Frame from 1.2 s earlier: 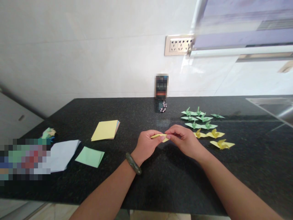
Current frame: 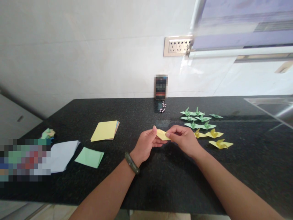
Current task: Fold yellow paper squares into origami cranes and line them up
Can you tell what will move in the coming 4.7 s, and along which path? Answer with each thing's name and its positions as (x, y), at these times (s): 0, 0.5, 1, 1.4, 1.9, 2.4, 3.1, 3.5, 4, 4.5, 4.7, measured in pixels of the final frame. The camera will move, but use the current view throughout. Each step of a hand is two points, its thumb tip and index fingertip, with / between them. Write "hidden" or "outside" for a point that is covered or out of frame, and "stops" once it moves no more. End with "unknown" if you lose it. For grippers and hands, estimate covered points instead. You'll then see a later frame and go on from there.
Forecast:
left hand: (159, 129)/(164, 133) (163, 132)/(162, 133) (164, 134)/(161, 137) (164, 134)/(165, 133) (165, 136)/(166, 136) (163, 133)/(164, 135) (161, 132)/(163, 137) (162, 131)/(163, 137) (163, 133)/(164, 136) stops
right hand: (166, 134)/(167, 137) (162, 139)/(162, 139) (165, 135)/(165, 130) (164, 134)/(165, 136) (165, 134)/(165, 135) (166, 134)/(162, 134) (167, 139)/(161, 138) (167, 140)/(160, 139) (164, 134)/(165, 141) (164, 137)/(166, 143) (164, 137)/(167, 145)

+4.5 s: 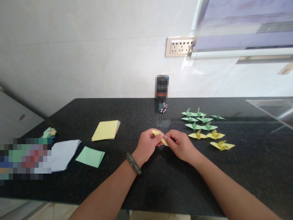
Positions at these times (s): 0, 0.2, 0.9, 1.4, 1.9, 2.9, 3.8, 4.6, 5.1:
yellow paper crane in progress: (161, 137) (161, 137) (161, 135) (159, 136) (159, 134) (159, 135) (151, 129) (161, 135) (162, 136)
left hand: (166, 134)/(164, 136) (165, 134)/(163, 138) (163, 133)/(163, 136) (145, 123)/(162, 132) (164, 133)/(163, 137) (162, 132)/(161, 136) (155, 126)/(153, 130) (163, 132)/(159, 135) (164, 134)/(161, 135)
right hand: (165, 137)/(167, 144) (165, 138)/(167, 145) (162, 139)/(165, 147) (161, 140)/(166, 148) (161, 139)/(165, 148) (161, 137)/(162, 145) (162, 136)/(165, 144) (163, 134)/(161, 137) (164, 135)/(166, 134)

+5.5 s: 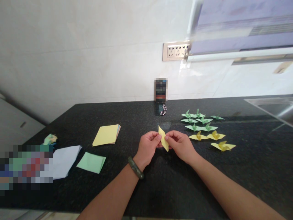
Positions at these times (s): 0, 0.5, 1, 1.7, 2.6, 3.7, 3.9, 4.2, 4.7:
yellow paper crane in progress: (163, 138) (164, 136) (165, 136) (164, 136) (163, 134) (162, 132) (159, 131) (158, 132) (162, 133)
right hand: (165, 137)/(165, 140) (167, 136)/(167, 139) (168, 135)/(167, 139) (167, 136)/(167, 139) (167, 137)/(166, 139) (166, 140)/(161, 140) (164, 142)/(159, 144) (165, 142)/(160, 141) (167, 140)/(164, 141)

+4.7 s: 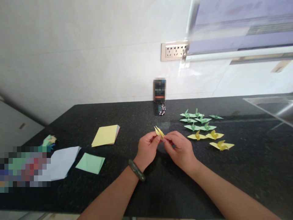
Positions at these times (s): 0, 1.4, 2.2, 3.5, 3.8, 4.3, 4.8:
yellow paper crane in progress: (160, 133) (162, 137) (163, 141) (157, 137) (158, 137) (159, 139) (159, 139)
left hand: (161, 136)/(164, 138) (164, 138)/(165, 137) (165, 138)/(164, 143) (156, 131)/(159, 136) (158, 134)/(159, 135) (159, 133)/(157, 140) (160, 133)/(158, 141)
right hand: (165, 140)/(163, 141) (164, 137)/(165, 139) (163, 137)/(164, 139) (163, 138)/(163, 144) (163, 137)/(164, 144) (163, 143)/(164, 146) (160, 141)/(162, 149)

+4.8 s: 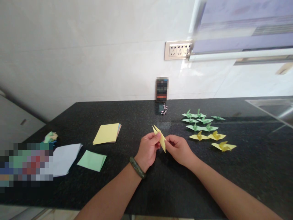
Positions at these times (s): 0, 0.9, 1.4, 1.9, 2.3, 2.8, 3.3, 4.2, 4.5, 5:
left hand: (162, 133)/(160, 140) (164, 134)/(162, 142) (165, 135)/(165, 141) (164, 133)/(162, 142) (162, 133)/(162, 140) (163, 133)/(165, 135) (170, 138)/(170, 144) (169, 139)/(170, 148) (167, 139)/(172, 143) (168, 140)/(172, 140)
right hand: (163, 141)/(164, 148) (162, 144)/(164, 149) (162, 141)/(164, 148) (162, 143)/(164, 148) (163, 140)/(167, 149) (163, 139)/(167, 150) (168, 138)/(169, 136) (170, 137)/(171, 132) (171, 139)/(170, 141) (172, 139)/(170, 141)

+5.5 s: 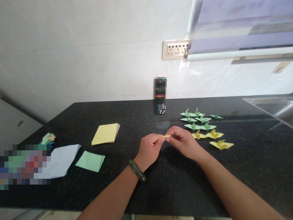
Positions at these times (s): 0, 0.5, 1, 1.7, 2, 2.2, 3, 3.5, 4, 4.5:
yellow paper crane in progress: (166, 136) (165, 136) (166, 136) (170, 136) (175, 137) (169, 143) (164, 140) stops
left hand: (165, 138)/(170, 139) (165, 136)/(168, 138) (169, 139)/(170, 144) (171, 141)/(172, 149) (168, 137)/(167, 142) (170, 140)/(163, 135) (164, 138)/(166, 134) (165, 138)/(167, 135) (163, 136)/(163, 135) (165, 136)/(164, 134)
right hand: (167, 138)/(167, 139) (171, 129)/(168, 137) (167, 132)/(168, 136) (170, 128)/(175, 138) (173, 128)/(182, 136) (166, 134)/(173, 142) (167, 138)/(163, 137) (166, 135)/(166, 139) stops

